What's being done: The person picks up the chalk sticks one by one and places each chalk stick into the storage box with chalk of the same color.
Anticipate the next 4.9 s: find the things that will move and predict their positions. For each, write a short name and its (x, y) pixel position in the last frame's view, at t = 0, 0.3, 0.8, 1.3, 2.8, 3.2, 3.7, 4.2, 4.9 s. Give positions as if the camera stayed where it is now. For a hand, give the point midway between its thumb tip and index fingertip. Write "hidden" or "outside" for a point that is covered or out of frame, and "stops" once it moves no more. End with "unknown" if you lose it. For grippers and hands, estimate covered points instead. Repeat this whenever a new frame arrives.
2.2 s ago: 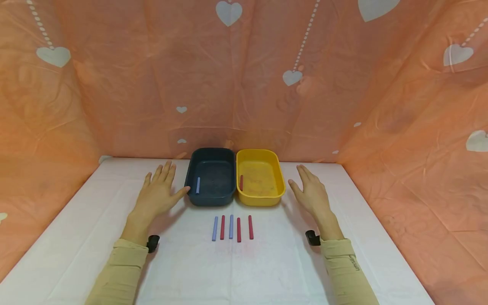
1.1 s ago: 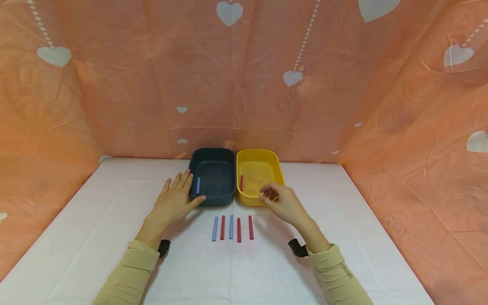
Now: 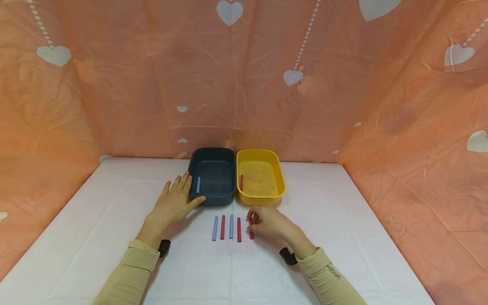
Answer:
red chalk stick: (251, 228) (251, 227) (251, 226) (250, 226) (251, 206) (256, 184) (251, 176) (249, 178) (246, 182)
right hand: (245, 226) (245, 227) (244, 226) (243, 223) (245, 201) (253, 179) (249, 170) (246, 173) (243, 179)

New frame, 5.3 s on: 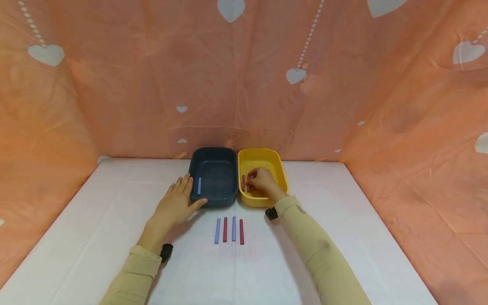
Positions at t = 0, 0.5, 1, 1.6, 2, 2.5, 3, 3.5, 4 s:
right hand: (245, 180) (248, 176) (251, 190) (237, 224) (236, 230) (236, 231) (234, 229) (233, 227) (234, 225)

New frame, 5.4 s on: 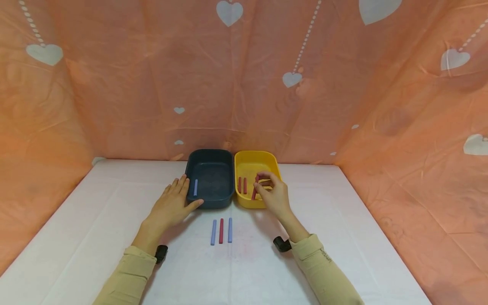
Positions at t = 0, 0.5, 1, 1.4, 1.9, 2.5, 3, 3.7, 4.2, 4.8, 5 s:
right hand: (252, 180) (251, 173) (248, 174) (247, 179) (245, 182) (245, 182) (244, 182) (237, 195) (229, 212) (225, 225) (225, 227)

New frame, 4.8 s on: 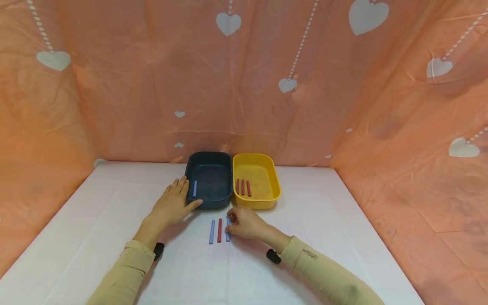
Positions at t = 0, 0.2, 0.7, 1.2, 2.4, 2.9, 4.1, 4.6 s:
blue chalk stick: (228, 230) (228, 229) (227, 230) (226, 230) (222, 207) (215, 191) (201, 183) (200, 186)
right hand: (223, 225) (223, 226) (222, 226) (220, 224) (218, 200) (211, 185) (197, 177) (196, 180)

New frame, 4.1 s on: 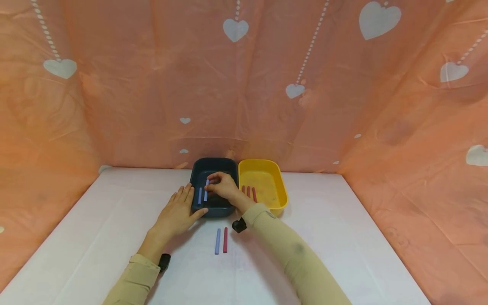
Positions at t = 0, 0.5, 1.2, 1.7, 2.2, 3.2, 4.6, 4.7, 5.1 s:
right hand: (202, 184) (201, 186) (201, 190) (201, 191) (201, 191) (210, 183) (223, 236) stops

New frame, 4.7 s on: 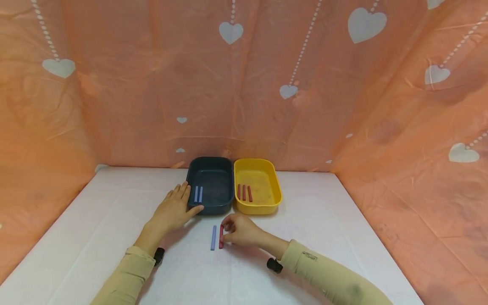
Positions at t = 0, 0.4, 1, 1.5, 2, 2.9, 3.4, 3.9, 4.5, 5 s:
red chalk stick: (221, 236) (221, 237) (221, 236) (221, 236) (220, 236) (222, 231) (231, 216) (244, 201) (251, 189) (254, 188)
right hand: (218, 234) (218, 236) (217, 236) (217, 231) (215, 229) (218, 224) (228, 209) (240, 194) (248, 182) (249, 182)

